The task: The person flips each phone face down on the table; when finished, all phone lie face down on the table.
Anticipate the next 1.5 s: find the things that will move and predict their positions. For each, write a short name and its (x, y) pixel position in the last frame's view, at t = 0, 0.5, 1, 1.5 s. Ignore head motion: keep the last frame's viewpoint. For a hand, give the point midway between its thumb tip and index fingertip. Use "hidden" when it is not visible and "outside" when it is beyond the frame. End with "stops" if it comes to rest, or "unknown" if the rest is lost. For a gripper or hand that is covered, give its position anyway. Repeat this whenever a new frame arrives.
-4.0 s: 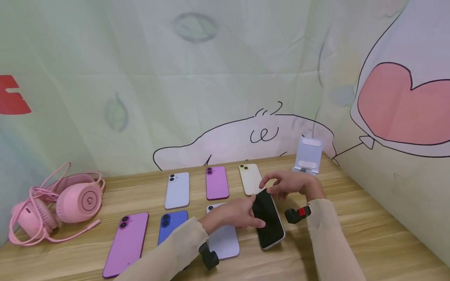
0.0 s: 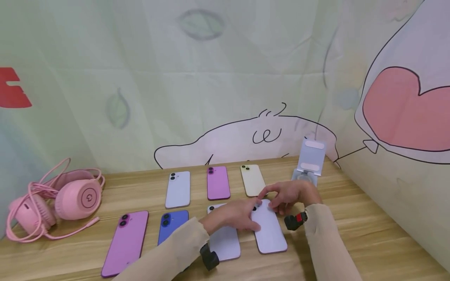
left hand: (252, 214) (252, 214) (253, 215) (248, 205)
right hand: (255, 203) (256, 203) (253, 200) (248, 189)

